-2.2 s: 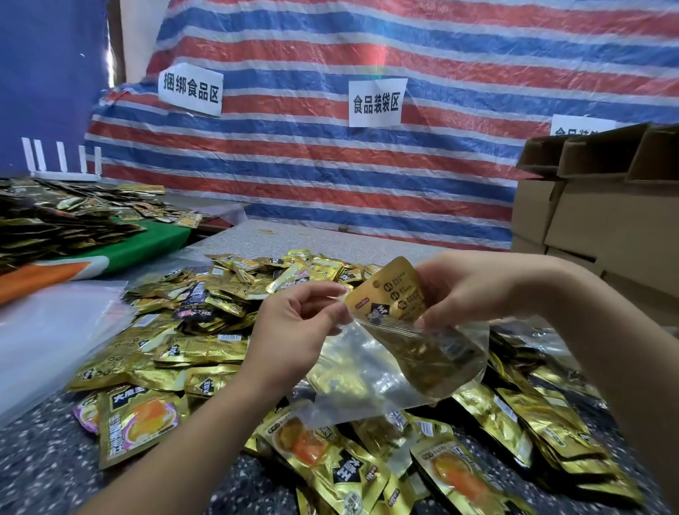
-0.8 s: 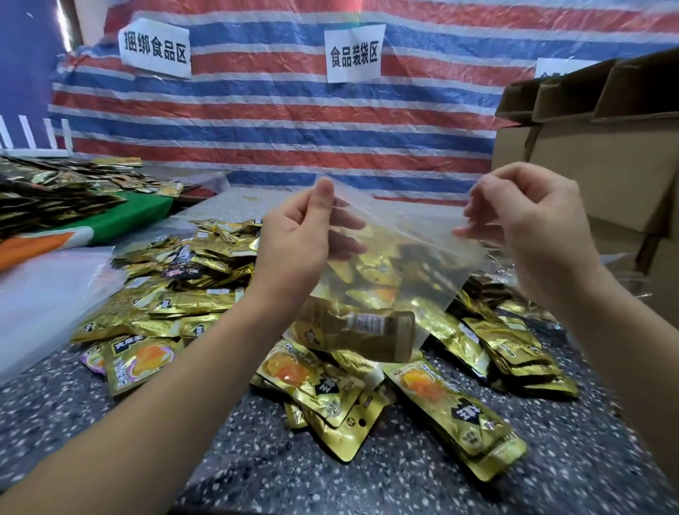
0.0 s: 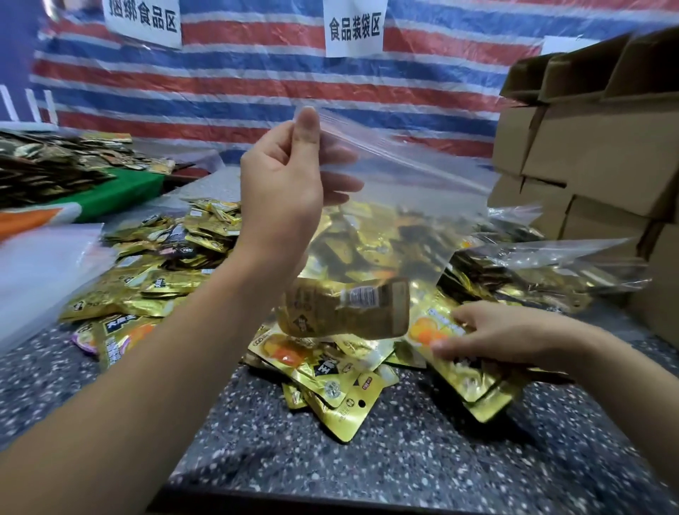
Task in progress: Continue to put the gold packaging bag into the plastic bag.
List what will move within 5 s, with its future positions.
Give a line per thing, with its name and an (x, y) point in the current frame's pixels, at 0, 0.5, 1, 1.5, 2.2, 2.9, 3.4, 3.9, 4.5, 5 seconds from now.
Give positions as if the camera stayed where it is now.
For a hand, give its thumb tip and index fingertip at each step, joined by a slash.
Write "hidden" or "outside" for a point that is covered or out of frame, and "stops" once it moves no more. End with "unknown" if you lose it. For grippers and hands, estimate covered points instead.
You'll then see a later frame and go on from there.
clear zip plastic bag: (382, 228) (379, 264) (377, 267) (377, 269) (362, 272) (355, 293) (355, 306) (345, 284) (366, 276) (367, 319)
bundle of gold snack packets: (345, 309) (341, 325) (338, 321) (338, 321) (337, 317) (344, 323) (344, 338) (324, 337) (339, 336) (348, 361)
bundle of gold snack packets: (462, 356) (502, 154) (475, 114) (491, 100) (420, 191) (397, 232) (384, 275) (366, 268) (371, 284) (381, 314)
left hand: (305, 113)/(337, 145) (334, 164)/(352, 193) (342, 172)/(349, 180) (342, 175)/(348, 180) (347, 154)/(357, 169) (348, 190)/(360, 203) (368, 217)/(381, 215) (335, 176)/(348, 194) (347, 176)/(357, 189) (378, 221)/(387, 230)
right hand: (422, 349)/(444, 352) (508, 145)/(490, 150) (471, 124)/(457, 117) (482, 118)/(471, 101) (410, 212)/(403, 181) (406, 232)/(387, 209) (385, 273)/(367, 245) (392, 251)/(395, 251) (434, 211)/(435, 213) (392, 235)/(393, 234)

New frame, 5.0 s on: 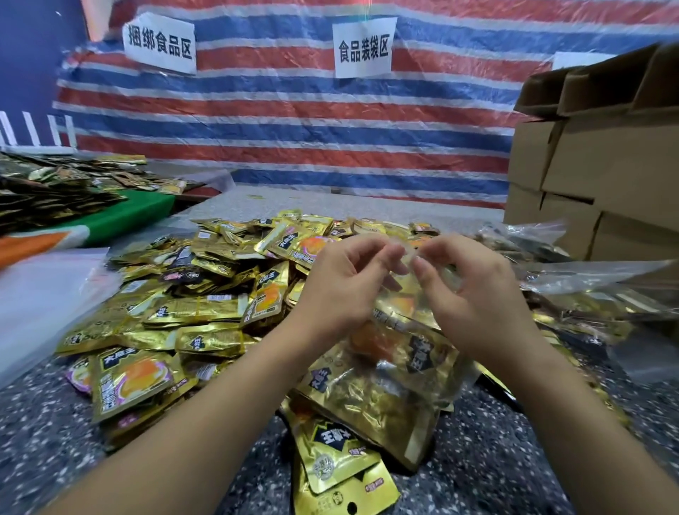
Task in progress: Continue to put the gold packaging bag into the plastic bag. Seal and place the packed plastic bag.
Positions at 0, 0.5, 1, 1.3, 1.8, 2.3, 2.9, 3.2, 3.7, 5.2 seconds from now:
clear zip plastic bag: (387, 356) (392, 360) (393, 363) (393, 362) (372, 325) (360, 324) (389, 337) (485, 259) (588, 314) (566, 311)
bundle of gold snack packets: (366, 406) (370, 408) (371, 410) (372, 409) (353, 394) (344, 390) (368, 394) (442, 277) (527, 310) (525, 310)
bundle of gold snack packets: (401, 348) (408, 355) (411, 358) (411, 359) (379, 330) (363, 325) (407, 343) (498, 271) hidden (579, 322)
left hand: (397, 246)/(408, 255) (392, 256)/(401, 264) (396, 257)/(400, 270) (393, 256)/(402, 269) (340, 219)/(351, 229) (323, 214)/(336, 228) (386, 234)/(382, 229) (365, 235)/(363, 233) (367, 253)/(371, 250) (308, 227)/(311, 237)
right hand: (413, 261)/(414, 259) (406, 269)/(407, 271) (404, 269)/(402, 272) (402, 266)/(402, 272) (430, 262)/(434, 274) (449, 274)/(440, 276) (397, 296)/(412, 316) (518, 243)/(515, 253) (583, 277)/(577, 263) (397, 299)/(404, 320)

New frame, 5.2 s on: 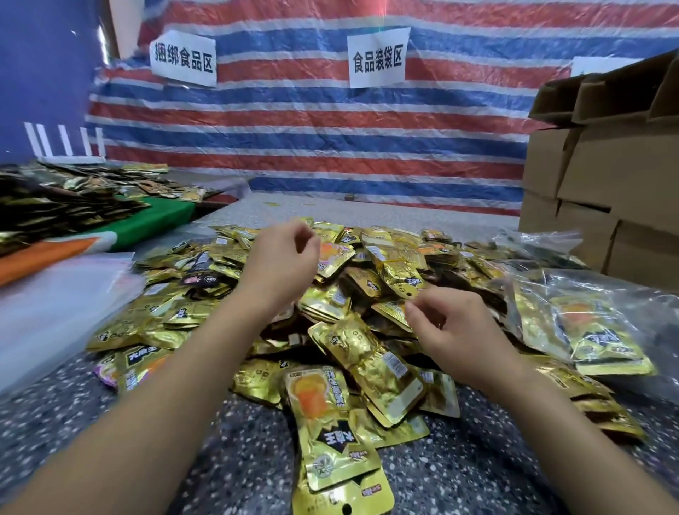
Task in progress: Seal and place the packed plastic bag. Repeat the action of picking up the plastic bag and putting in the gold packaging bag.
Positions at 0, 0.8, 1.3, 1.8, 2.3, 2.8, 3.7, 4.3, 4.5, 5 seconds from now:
clear zip plastic bag: hidden (46, 312) (202, 290) (238, 292) (247, 298) (331, 316) (335, 334) (314, 321) (314, 322) (308, 320)
bundle of gold snack packets: (334, 439) (334, 439) (334, 439) (315, 429) (343, 400) (440, 251) (398, 278) (379, 298) (381, 302) (377, 311)
left hand: (319, 235)/(323, 244) (122, 293)/(113, 288) (278, 250)/(279, 245) (304, 267)/(295, 301) (298, 273)/(313, 268) (343, 307)/(340, 315) (350, 316)/(352, 316) (329, 265)/(354, 296) (339, 261)/(362, 294) (333, 255)/(366, 287)
right hand: (404, 305)/(411, 326) (369, 330)/(386, 358) (357, 353)/(360, 363) (294, 433)/(367, 412) (320, 386)/(331, 360) (457, 241)/(439, 242) (402, 295)/(398, 263) (389, 295)/(368, 293) (391, 301)/(374, 303) (394, 310)/(378, 316)

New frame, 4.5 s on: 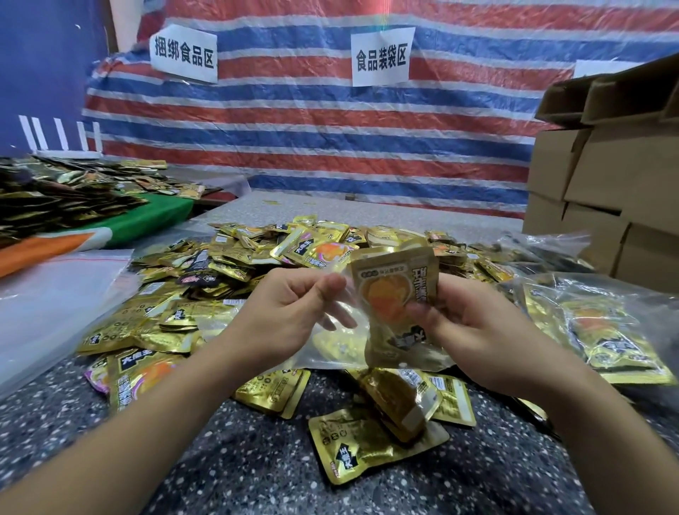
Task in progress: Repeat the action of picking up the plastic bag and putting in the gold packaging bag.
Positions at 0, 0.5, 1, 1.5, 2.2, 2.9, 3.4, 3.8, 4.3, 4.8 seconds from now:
clear zip plastic bag: (324, 327) (317, 325) (316, 323) (319, 339) (324, 340) (382, 294) (402, 243) (411, 280) (369, 296) (335, 297)
bundle of gold snack packets: (400, 308) (393, 319) (386, 322) (395, 339) (380, 346) (391, 299) (385, 275) (394, 366) (359, 382) (309, 386)
flat gold snack packets: (373, 443) (373, 443) (373, 443) (373, 443) (373, 443) (373, 443) (373, 443) (373, 443) (373, 443) (358, 453)
left hand: (352, 262)/(374, 298) (345, 255)/(379, 291) (344, 255)/(378, 302) (355, 265)/(389, 298) (356, 264)/(362, 296) (399, 205)/(387, 251) (324, 130)/(354, 184) (339, 137)/(372, 187) (302, 185)/(324, 205) (273, 171)/(285, 187)
right hand: (403, 306)/(385, 307) (406, 314)/(389, 321) (388, 318)/(370, 324) (381, 314)/(392, 339) (358, 318)/(395, 351) (426, 271)/(421, 264) (450, 255)/(439, 256) (486, 236)/(463, 245) (399, 346)/(398, 358) (361, 484)/(328, 418)

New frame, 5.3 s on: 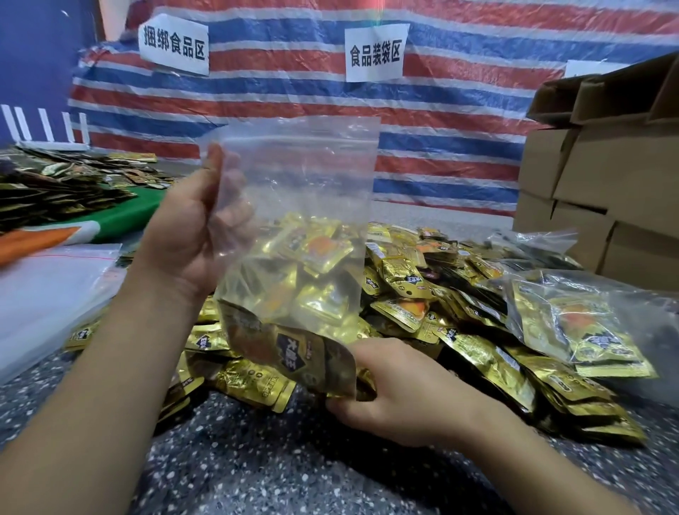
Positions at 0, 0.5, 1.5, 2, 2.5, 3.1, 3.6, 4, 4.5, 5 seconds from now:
clear zip plastic bag: (297, 255) (288, 278) (345, 344) (350, 355) (347, 357) (344, 356) (338, 359) (341, 364) (340, 368) (355, 368)
bundle of gold snack packets: (289, 350) (269, 384) (308, 412) (313, 416) (311, 418) (314, 418) (311, 424) (314, 431) (314, 435) (322, 433)
bundle of gold snack packets: hidden (375, 372) (486, 247) (456, 239) (481, 222) (429, 257) (397, 302) (395, 314) (398, 328) (397, 328)
flat gold snack packets: (363, 384) (358, 413) hidden hidden hidden hidden hidden hidden hidden hidden
left hand: (219, 143)/(242, 150) (221, 148)/(235, 168) (350, 251)/(351, 262) (360, 260)/(365, 266) (357, 259)/(356, 263) (357, 255)/(359, 262) (351, 230)/(361, 265) (355, 235)/(371, 249) (355, 239)/(374, 253) (372, 234)/(388, 250)
right hand: (323, 401)/(331, 383) (360, 347)/(365, 316) (495, 230)/(477, 224) (460, 246)/(446, 225) (479, 233)/(469, 214) (426, 267)/(420, 237) (407, 286)/(388, 274) (396, 298)/(383, 289) (414, 290)/(383, 288) (397, 280)/(380, 303)

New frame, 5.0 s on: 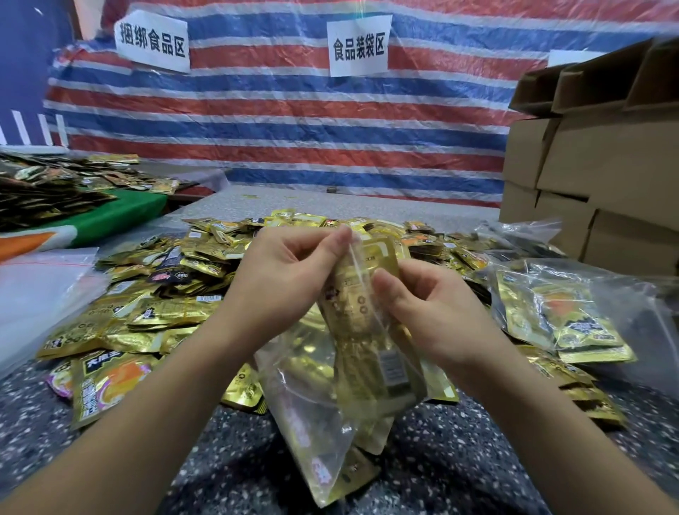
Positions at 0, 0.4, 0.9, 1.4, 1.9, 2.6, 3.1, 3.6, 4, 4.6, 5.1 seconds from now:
clear zip plastic bag: (334, 366) (343, 353) (363, 292) (378, 272) (376, 296) (359, 322) (361, 324) (363, 321) (367, 312) (375, 317) (365, 318)
bundle of gold snack packets: (300, 435) (302, 425) (329, 381) (362, 353) (365, 355) (360, 369) stops
bundle of gold snack packets: (371, 324) (361, 331) (378, 248) (376, 291) (376, 301) (370, 337) (372, 339) (373, 336) (373, 330) (376, 330) (365, 318)
left hand: (348, 228)/(366, 244) (373, 215)/(358, 255) (294, 139)/(307, 200) (308, 147)/(332, 176) (310, 195)/(331, 213) (331, 234)/(337, 240) (339, 242)/(347, 248) (334, 237)/(340, 242) (322, 225)/(328, 230) (321, 225)/(328, 229) (333, 237)/(343, 245)
right hand: (374, 275)/(358, 299) (369, 254)/(374, 300) (440, 238)/(409, 243) (455, 206)/(433, 214) (417, 205)/(427, 172) (340, 242)/(341, 249) (342, 247)/(342, 257) (357, 247)/(368, 260) (410, 259)/(419, 274) (446, 271)/(450, 283) (359, 336)/(380, 249)

